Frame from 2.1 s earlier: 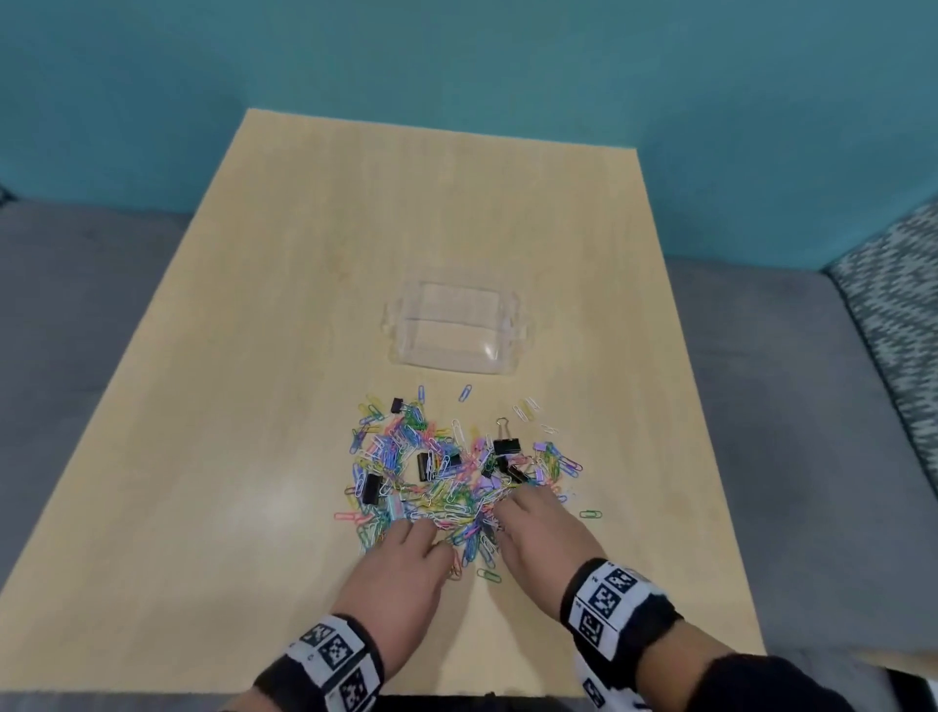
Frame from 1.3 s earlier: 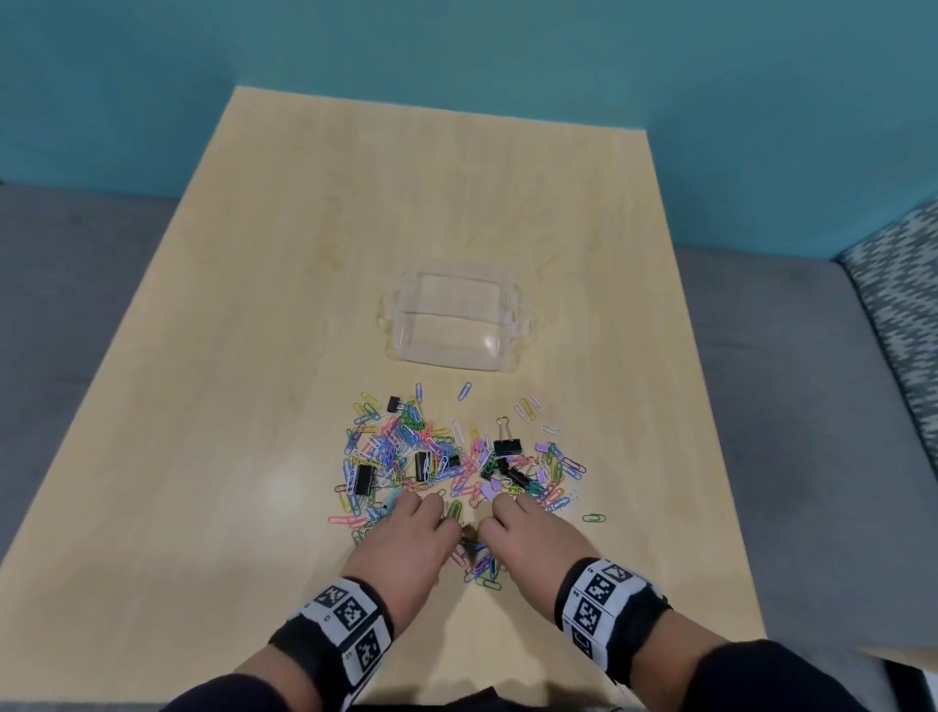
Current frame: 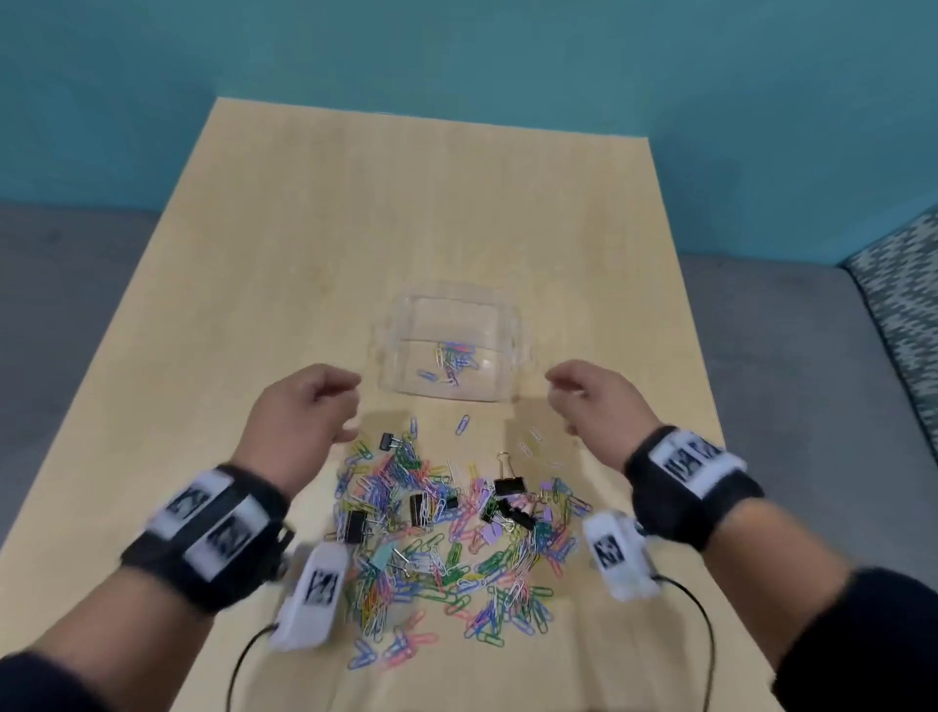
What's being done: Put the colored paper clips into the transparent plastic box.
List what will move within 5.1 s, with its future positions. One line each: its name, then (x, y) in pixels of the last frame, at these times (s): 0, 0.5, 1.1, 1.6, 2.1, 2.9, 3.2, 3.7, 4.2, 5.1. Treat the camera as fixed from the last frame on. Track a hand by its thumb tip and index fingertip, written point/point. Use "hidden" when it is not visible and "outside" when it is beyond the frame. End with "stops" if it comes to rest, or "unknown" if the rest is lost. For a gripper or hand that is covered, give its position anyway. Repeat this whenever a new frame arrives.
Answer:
colored paper clips: (451, 543) (448, 559) (447, 555) (450, 559) (449, 556) (446, 546) (447, 550) (451, 553) (449, 524) (454, 524)
left hand: (353, 398)/(361, 389) outside/(379, 638) (381, 655)/(409, 618) (401, 598)/(402, 612) (418, 370)/(417, 372) (403, 663)/(410, 636) (395, 680)/(400, 649) (385, 678)/(372, 615) (427, 601)/(447, 572) (422, 484)/(404, 494)
right hand: (554, 395)/(543, 379) (540, 629)/(547, 548) (538, 605)/(495, 581) (531, 579)/(525, 586) (490, 371)/(492, 366) (563, 564)/(561, 510) (552, 630)/(542, 564) (554, 645)/(560, 572) (501, 604)/(472, 569) (516, 473)/(507, 478)

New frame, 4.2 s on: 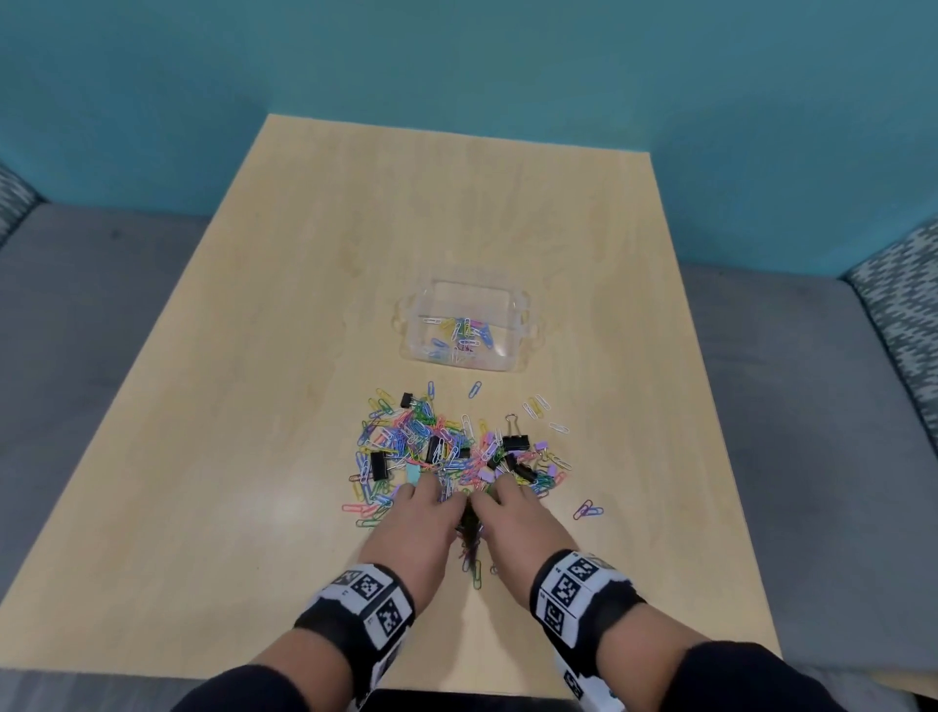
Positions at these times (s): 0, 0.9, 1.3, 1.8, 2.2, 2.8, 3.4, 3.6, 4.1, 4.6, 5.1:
colored paper clips: (460, 473) (466, 465) (459, 482) (459, 482) (459, 482) (461, 487) (459, 478) (459, 477) (463, 467) (460, 449) (460, 449)
left hand: (440, 535)/(458, 510) (439, 422)/(423, 429) (442, 317)/(438, 308) (329, 540)/(331, 524) (367, 573)/(371, 545) (420, 576)/(391, 512) (412, 578)/(441, 539) (401, 582)/(431, 549) (430, 503)/(442, 503) (450, 316)/(458, 308) (396, 564)/(389, 541)
right hand: (506, 541)/(480, 510) (522, 418)/(513, 421) (498, 317)/(490, 307) (585, 448)/(537, 400) (600, 482)/(565, 425) (531, 583)/(538, 511) (535, 549)/(483, 515) (533, 553)/(496, 526) (521, 491)/(509, 484) (493, 316)/(490, 305) (560, 547)/(549, 508)

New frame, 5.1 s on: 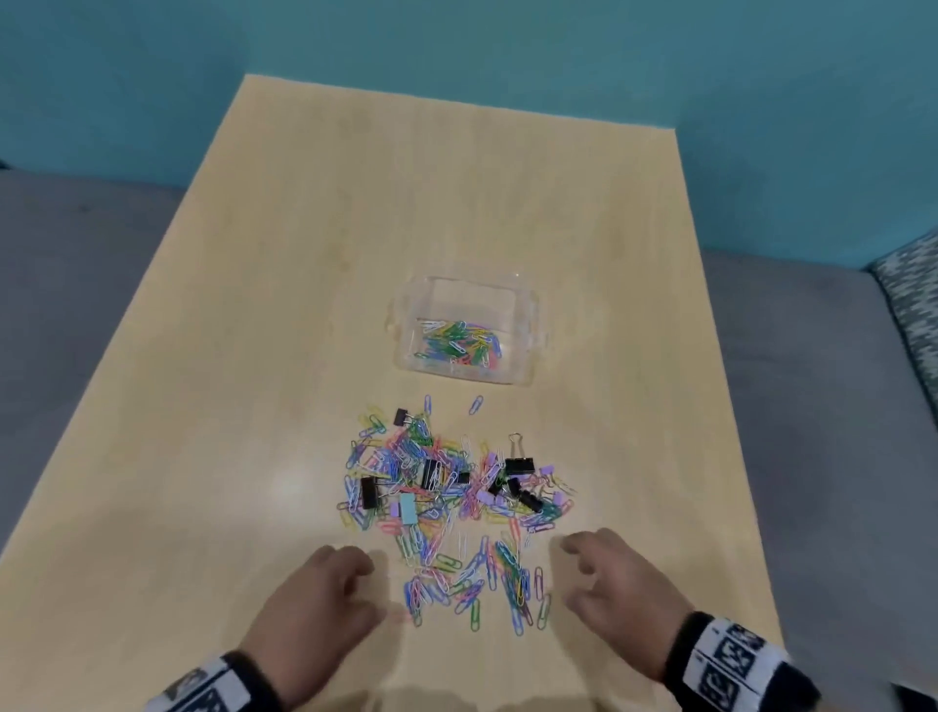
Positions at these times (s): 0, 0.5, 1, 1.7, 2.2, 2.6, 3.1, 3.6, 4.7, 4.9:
left hand: (386, 620)/(379, 585) (461, 577)/(463, 527) (401, 602)/(428, 582) (431, 412)/(428, 415) (374, 376)/(378, 364) (405, 601)/(417, 584) (396, 633)/(403, 609) (411, 647)/(425, 583) (381, 601)/(367, 553) (432, 650)/(427, 567)
right hand: (566, 591)/(554, 544) (486, 574)/(477, 542) (520, 562)/(502, 558) (524, 421)/(512, 411) (572, 380)/(551, 368) (598, 523)/(563, 477) (585, 614)/(556, 547) (534, 609)/(518, 563) (518, 622)/(524, 546) (470, 621)/(474, 533)

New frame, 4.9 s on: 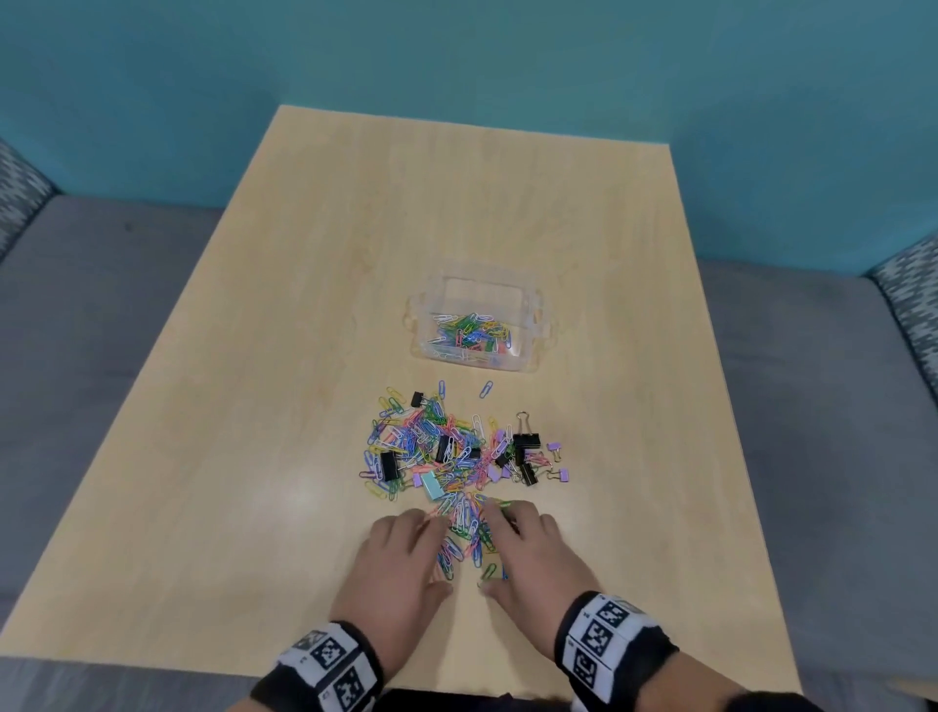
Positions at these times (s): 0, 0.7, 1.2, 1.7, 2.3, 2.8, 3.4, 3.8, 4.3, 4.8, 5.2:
colored paper clips: (460, 482) (461, 477) (465, 475) (466, 475) (462, 479) (459, 457) (459, 472) (464, 461) (466, 459) (460, 467) (460, 459)
left hand: (446, 604)/(442, 530) (404, 597)/(430, 557) (435, 483)/(442, 489) (457, 314)/(456, 296) (445, 582)/(452, 508) (428, 551)/(455, 530) (408, 565)/(429, 549) (427, 389)/(437, 383) (425, 385)/(427, 374) (460, 539)/(467, 482) (431, 547)/(444, 535)
right hand: (482, 578)/(485, 499) (533, 549)/(502, 532) (515, 482)/(513, 486) (498, 311)/(499, 298) (507, 580)/(505, 497) (520, 532)/(492, 516) (511, 529)/(499, 520) (503, 383)/(511, 385) (522, 395)/(518, 383) (486, 539)/(482, 483) (516, 532)/(496, 523)

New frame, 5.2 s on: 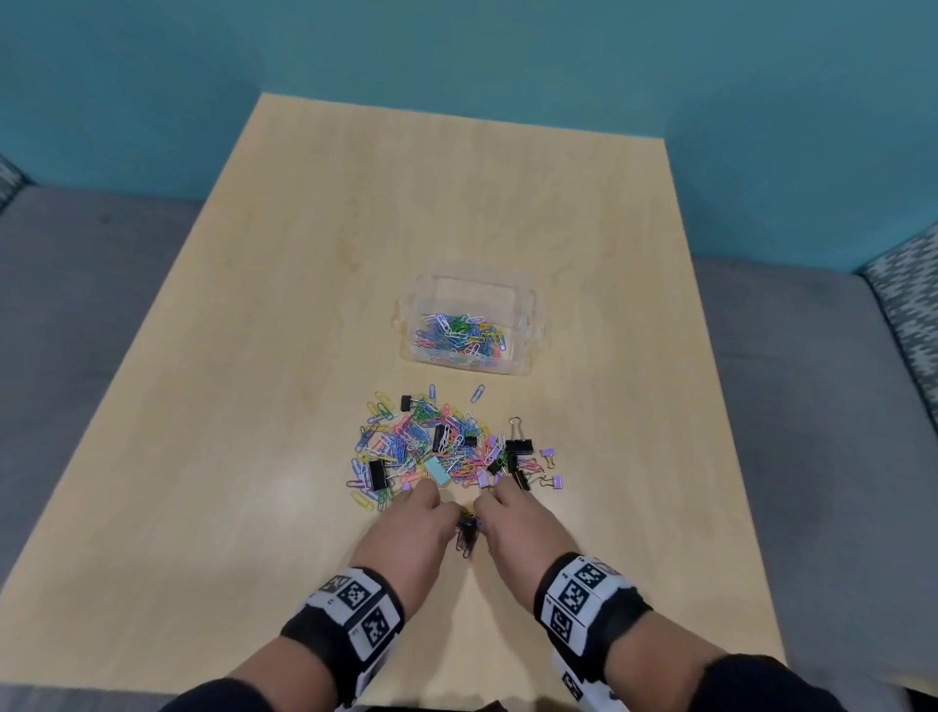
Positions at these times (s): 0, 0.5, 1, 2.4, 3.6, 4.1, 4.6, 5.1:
left hand: (422, 558)/(435, 545) (408, 571)/(419, 554) (447, 329)/(439, 336) (314, 495)/(343, 480) (424, 553)/(430, 545) (431, 540)/(421, 547) (445, 327)/(441, 328) (305, 466)/(324, 446)
right hand: (509, 541)/(488, 532) (516, 538)/(503, 532) (507, 335)/(506, 341) (538, 595)/(500, 566) (481, 541)/(463, 529) (495, 525)/(489, 524) (494, 323)/(489, 324) (526, 440)/(514, 429)

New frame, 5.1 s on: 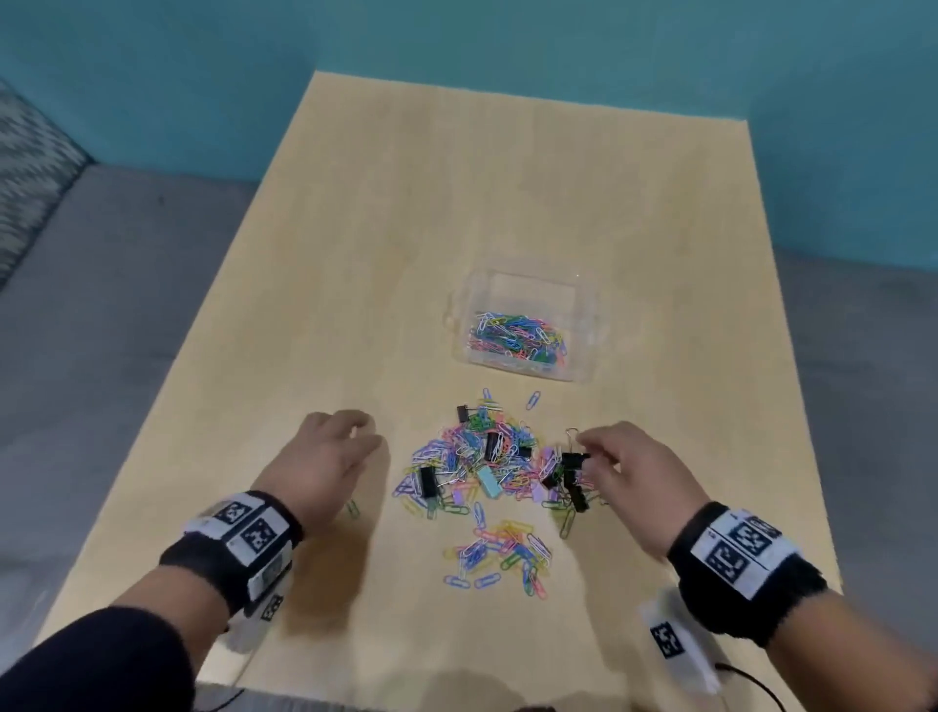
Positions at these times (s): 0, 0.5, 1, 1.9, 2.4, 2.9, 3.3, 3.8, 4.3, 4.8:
left hand: (354, 467)/(373, 448) (398, 603)/(423, 557) (371, 494)/(411, 437) (455, 573)/(446, 542) (449, 590)/(459, 567) (442, 535)/(448, 536) (464, 417)/(479, 414) (368, 351)/(389, 339) (376, 487)/(400, 462) (427, 612)/(413, 542)
right hand: (588, 459)/(575, 445) (542, 579)/(535, 538) (507, 578)/(515, 517) (479, 571)/(484, 523) (522, 558)/(505, 550) (545, 539)/(544, 543) (569, 433)/(562, 420) (595, 373)/(585, 361) (523, 578)/(514, 524) (548, 607)/(549, 531)

